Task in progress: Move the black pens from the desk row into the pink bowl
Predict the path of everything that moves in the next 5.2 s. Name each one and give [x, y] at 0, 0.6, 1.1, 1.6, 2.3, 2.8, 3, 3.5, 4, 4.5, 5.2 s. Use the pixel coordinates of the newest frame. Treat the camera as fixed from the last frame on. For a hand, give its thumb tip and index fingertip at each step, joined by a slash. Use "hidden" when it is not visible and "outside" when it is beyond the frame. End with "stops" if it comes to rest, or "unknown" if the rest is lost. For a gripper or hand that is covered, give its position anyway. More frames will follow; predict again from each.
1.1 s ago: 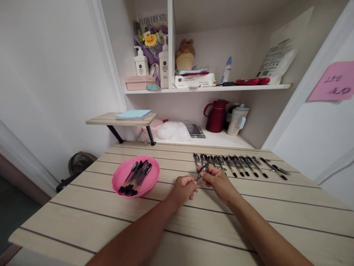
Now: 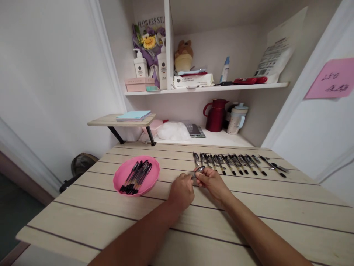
black gel pen: [195, 174] [155, 149] [135, 171] [131, 174] stops
black gel pen: [195, 160] [195, 160] [195, 160] [195, 160] [191, 160] [184, 171] [184, 171] [191, 177] [193, 179] stops
left hand: [191, 183]/[194, 185] [152, 155]/[154, 154] [136, 169]/[136, 171] [190, 161]/[190, 159] [195, 161]/[193, 159] [186, 167]/[186, 168] [187, 168]/[186, 169] [194, 178]/[195, 174] [195, 180]/[196, 176] stops
right hand: [195, 173]/[195, 173] [194, 179]/[195, 184] [197, 183]/[202, 187] [208, 172]/[210, 179] [209, 171]/[209, 177] [198, 165]/[198, 166] [196, 165]/[195, 166] [208, 165]/[208, 164] [209, 164]/[208, 163] [205, 168]/[205, 165] [204, 170]/[204, 164]

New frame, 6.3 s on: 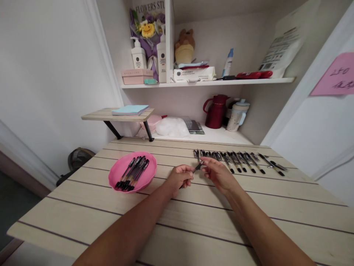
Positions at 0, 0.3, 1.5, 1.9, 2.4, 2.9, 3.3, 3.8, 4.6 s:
black gel pen: [192, 173] [193, 174] [193, 173] [193, 174] [192, 174] [181, 167] [179, 166] [187, 172] [199, 177]
left hand: [194, 176]/[194, 172] [194, 176]/[195, 172] [194, 176]/[195, 173] [194, 176]/[195, 172] [193, 176]/[194, 172] [183, 167]/[185, 164] [182, 165]/[183, 162] [190, 170]/[190, 168] [200, 179]/[199, 178]
right hand: [204, 162]/[202, 161] [202, 166]/[201, 163] [203, 165]/[203, 165] [202, 165]/[204, 166] [203, 166]/[201, 163] [194, 151]/[195, 150] [190, 156]/[189, 155] [204, 162]/[206, 163] [207, 166]/[207, 166]

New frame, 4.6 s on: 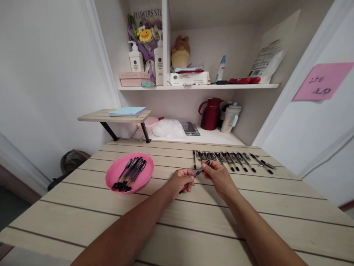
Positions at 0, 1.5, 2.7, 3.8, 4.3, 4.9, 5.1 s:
black gel pen: [195, 176] hidden [125, 169] [125, 169] hidden hidden hidden
black gel pen: [194, 160] [194, 160] [172, 172] [185, 175] [194, 181] stops
right hand: [202, 165]/[202, 165] [196, 171]/[195, 175] [179, 175]/[181, 181] [197, 162]/[198, 164] [204, 164]/[204, 165] [200, 168]/[201, 166] [200, 169]/[202, 164]

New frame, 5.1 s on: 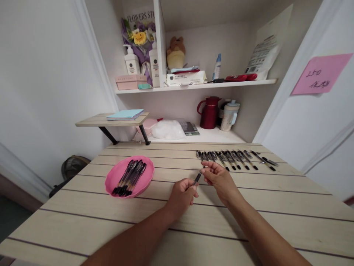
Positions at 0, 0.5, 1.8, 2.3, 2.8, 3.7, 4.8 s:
black gel pen: [194, 183] [194, 180] [195, 183] [196, 183] [196, 182] [195, 181] [186, 174]
left hand: [196, 188]/[199, 187] [196, 186]/[198, 185] [198, 187]/[200, 186] [199, 187]/[200, 186] [198, 187]/[200, 186] [197, 188]/[199, 187] [188, 179]/[190, 179]
right hand: [200, 169]/[202, 164] [203, 169]/[199, 166] [201, 171]/[203, 173] [203, 171]/[201, 171] [205, 169]/[201, 169] [202, 172]/[199, 171] [191, 153]/[191, 152]

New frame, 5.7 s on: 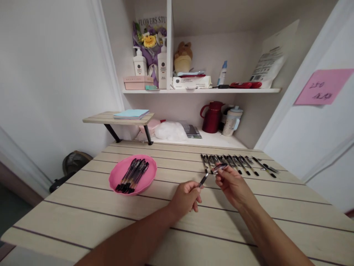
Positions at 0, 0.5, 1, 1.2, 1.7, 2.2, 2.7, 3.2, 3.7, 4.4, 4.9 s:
black gel pen: [200, 184] [202, 185] [200, 186] [199, 183] [137, 162] [135, 169] hidden hidden hidden hidden hidden
black gel pen: [204, 162] [204, 162] [204, 162] [204, 162] [204, 162] [204, 162] [205, 164] [188, 171] [184, 173] [197, 179] [203, 182]
left hand: [201, 190]/[203, 190] [201, 191]/[205, 192] [200, 192]/[203, 198] [197, 187]/[201, 191] [136, 165]/[137, 165] [138, 166]/[137, 166] [198, 184]/[200, 181] [186, 172]/[186, 174] [186, 171]/[187, 172] [198, 181]/[200, 180] [200, 187]/[205, 186]
right hand: [219, 170]/[218, 167] [207, 180]/[206, 177] [205, 183]/[202, 181] [204, 183]/[200, 179] [200, 191]/[200, 194] [200, 192]/[200, 196] [206, 169]/[210, 171] [192, 177]/[194, 184] [208, 165]/[209, 167] [215, 167]/[214, 169] [214, 164]/[215, 168]

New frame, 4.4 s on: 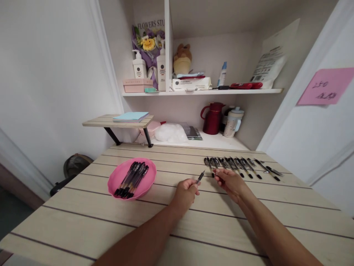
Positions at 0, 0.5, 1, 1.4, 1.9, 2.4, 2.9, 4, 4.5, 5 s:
black gel pen: [196, 183] [202, 186] [202, 185] [202, 185] [205, 186] [205, 185] [205, 185] [203, 187] [202, 185] [200, 184]
left hand: [198, 185]/[201, 184] [201, 191]/[205, 190] [200, 190]/[204, 189] [200, 190]/[204, 190] [203, 190]/[207, 190] [204, 190]/[207, 189] [203, 191]/[207, 189] [203, 191]/[207, 190] [202, 190]/[206, 189] [201, 188]/[203, 187]
right hand: [215, 170]/[215, 173] [215, 167]/[215, 171] [210, 172]/[210, 175] [210, 175]/[206, 173] [211, 177]/[207, 176] [214, 174]/[208, 173] [211, 178]/[208, 175] [209, 178]/[209, 180] [210, 177]/[208, 176] [212, 171]/[208, 169]

